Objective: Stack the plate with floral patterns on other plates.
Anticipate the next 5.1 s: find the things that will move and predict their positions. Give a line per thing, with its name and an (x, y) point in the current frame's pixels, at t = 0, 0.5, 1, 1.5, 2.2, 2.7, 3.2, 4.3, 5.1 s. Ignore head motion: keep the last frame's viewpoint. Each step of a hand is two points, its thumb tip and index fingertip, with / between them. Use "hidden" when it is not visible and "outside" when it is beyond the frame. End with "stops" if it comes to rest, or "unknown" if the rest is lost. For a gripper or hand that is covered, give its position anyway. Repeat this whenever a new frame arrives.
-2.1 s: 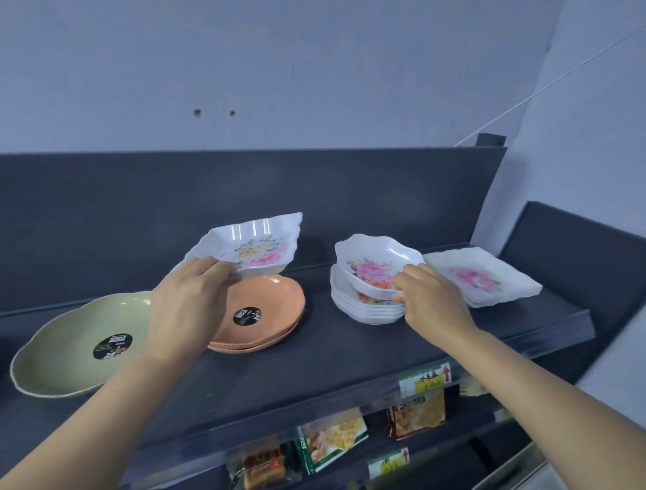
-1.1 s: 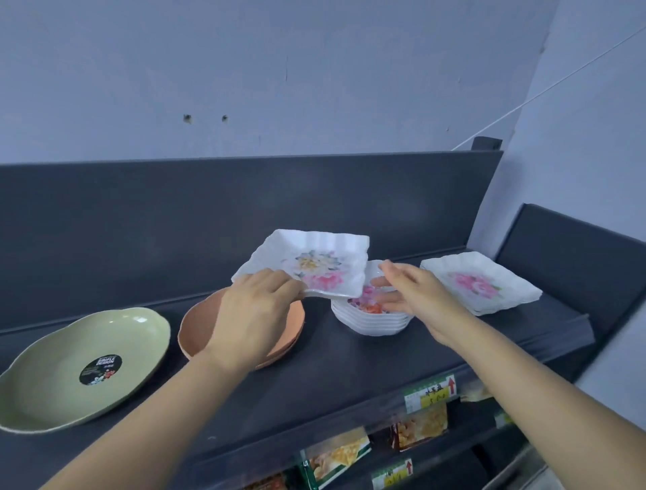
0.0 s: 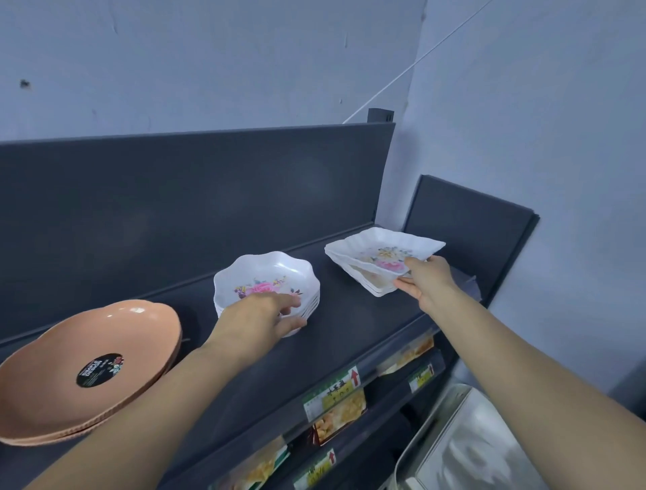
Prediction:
square white plate with mixed flowers: (386, 253) (385, 252) (377, 258) (383, 257) (358, 273) hidden hidden hidden hidden
left hand: (304, 313)/(302, 296) (303, 311)/(298, 319) (303, 313)/(292, 322) (298, 315)/(287, 316) (23, 375)/(26, 361) unknown
right hand: (403, 261)/(403, 253) (400, 266)/(418, 254) (394, 267)/(400, 263) (377, 285)/(381, 292) (184, 278)/(173, 256) outside unknown

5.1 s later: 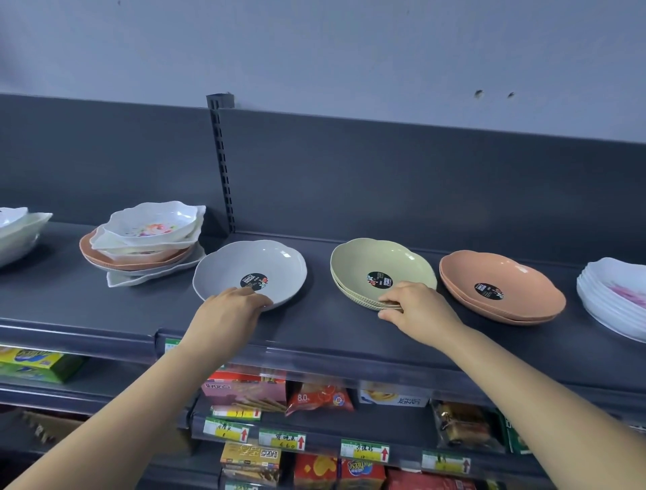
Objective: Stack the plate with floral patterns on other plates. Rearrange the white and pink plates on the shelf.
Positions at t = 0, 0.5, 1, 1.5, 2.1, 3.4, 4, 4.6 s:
scalloped white dish with red bouquet: (151, 222) (151, 222) (151, 222) (151, 222) (156, 225) (227, 208) (294, 204) (477, 280)
square white plate with mixed flowers: (147, 242) (147, 242) (147, 242) (147, 242) (147, 242) (178, 231) (185, 212) (322, 221)
left hand: (254, 307)/(267, 304) (246, 306)/(263, 308) (230, 296)/(233, 283) (87, 298)/(88, 286) (33, 240)/(43, 231) (136, 244)/(142, 246) (111, 224)/(129, 229) (264, 244)/(279, 242)
right hand: (380, 310)/(379, 303) (378, 321)/(373, 316) (329, 280)/(328, 266) (207, 253)/(205, 241) (121, 227)/(134, 224) (214, 210)/(212, 213) (285, 219)/(280, 218) (504, 322)/(491, 311)

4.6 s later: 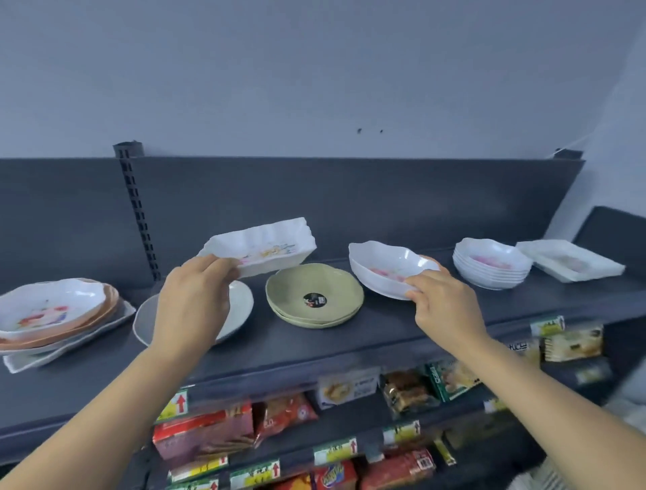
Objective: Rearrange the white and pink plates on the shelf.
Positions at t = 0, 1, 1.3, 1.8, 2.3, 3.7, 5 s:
scalloped white dish with red bouquet: (392, 270) (516, 238) (498, 245) (493, 257) (496, 258) (496, 258) hidden
square white plate with mixed flowers: (260, 249) (431, 198) (438, 203) (474, 211) (508, 221) (576, 243) hidden
left hand: (218, 277)/(231, 272) (405, 202)/(411, 204) (412, 205)/(419, 207) (455, 210)/(460, 213) (480, 232)/(491, 231) (469, 235)/(466, 235) (205, 282)/(200, 271)
right hand: (416, 293)/(406, 288) (535, 247)/(527, 245) (520, 257)/(509, 255) (519, 266)/(517, 277) (556, 230)/(550, 211) (548, 234)/(544, 245) (277, 243)/(278, 250)

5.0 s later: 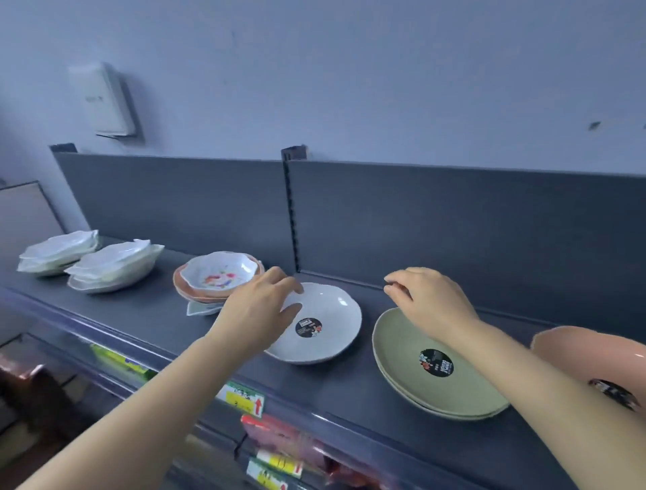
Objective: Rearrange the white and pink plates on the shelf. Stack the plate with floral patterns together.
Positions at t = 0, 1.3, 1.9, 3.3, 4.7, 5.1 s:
scalloped white dish with red bouquet: (219, 273) (176, 266) (179, 256) (137, 226) (527, 366) outside
scalloped white dish with pink and orange flowers: (111, 257) (111, 257) (111, 257) (119, 237) (386, 267) (490, 276)
left hand: (299, 300)/(301, 286) (83, 299)/(90, 286) (113, 274)/(117, 265) (115, 250)/(102, 261) (369, 303)/(360, 310) (474, 301)/(444, 310)
right hand: (392, 278)/(396, 284) (194, 277)/(199, 280) (200, 263)/(206, 267) (171, 235)/(171, 239) (561, 425)/(543, 418) outside

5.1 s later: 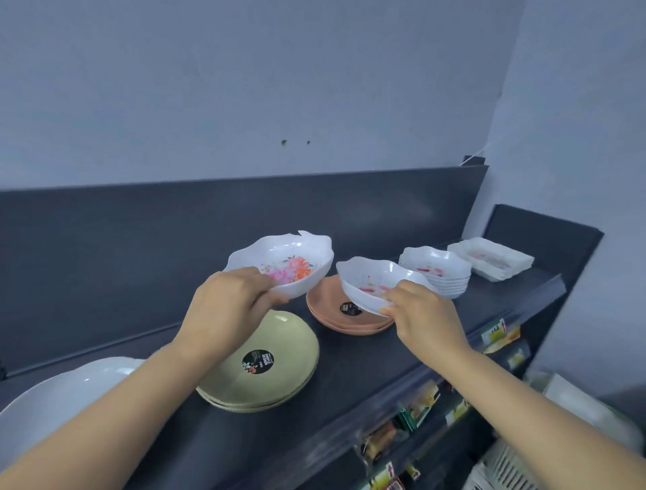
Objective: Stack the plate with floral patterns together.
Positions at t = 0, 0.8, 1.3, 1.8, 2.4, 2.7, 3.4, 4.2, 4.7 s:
scalloped white dish with red bouquet: (380, 284) (453, 241) (506, 220) (497, 222) (445, 249) (444, 249) (451, 255) hidden hidden
scalloped white dish with pink and orange flowers: (283, 264) (362, 236) (437, 244) (444, 256) hidden hidden hidden hidden hidden
left hand: (283, 288)/(263, 308) (358, 254)/(351, 263) (434, 257)/(426, 264) (442, 270)/(436, 275) (393, 269)/(390, 269) (380, 275)/(374, 271) (349, 295)/(346, 290) unknown
right hand: (388, 307)/(391, 309) (455, 254)/(454, 257) (510, 238)/(506, 237) (500, 241)/(496, 239) (449, 268)/(448, 272) (443, 260)/(441, 271) (408, 260)/(408, 268) outside outside

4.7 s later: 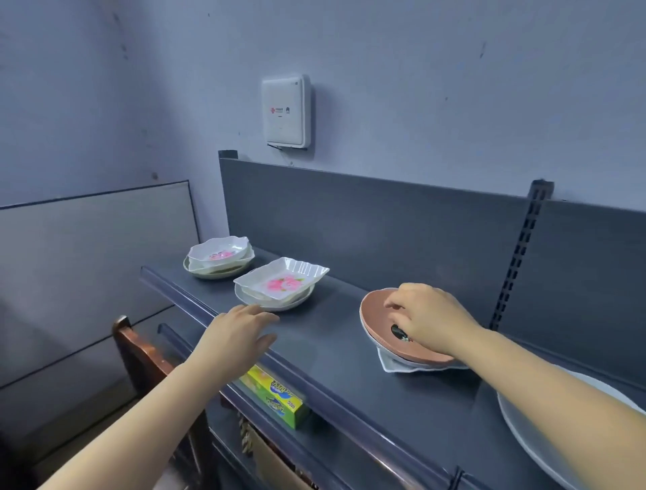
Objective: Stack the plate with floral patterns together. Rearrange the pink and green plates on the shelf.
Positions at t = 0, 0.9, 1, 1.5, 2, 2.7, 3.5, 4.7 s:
scalloped white dish with pink flowers: (219, 252) (219, 252) (219, 252) (216, 249) (222, 250) (236, 225) (428, 271) outside
square white plate with pink rose: (282, 279) (282, 279) (282, 279) (286, 278) (287, 277) (299, 251) (613, 327) hidden
left hand: (277, 334)/(280, 315) (240, 279)/(245, 264) (231, 272)/(235, 260) (209, 258)/(212, 248) (214, 260)/(216, 266) (230, 242)/(221, 246) (416, 297)/(408, 299) outside
right hand: (392, 304)/(381, 300) (311, 262)/(307, 259) (294, 259)/(293, 256) (242, 286)/(249, 283) (252, 278)/(257, 282) (285, 266)/(279, 264) (627, 372)/(588, 347) unknown

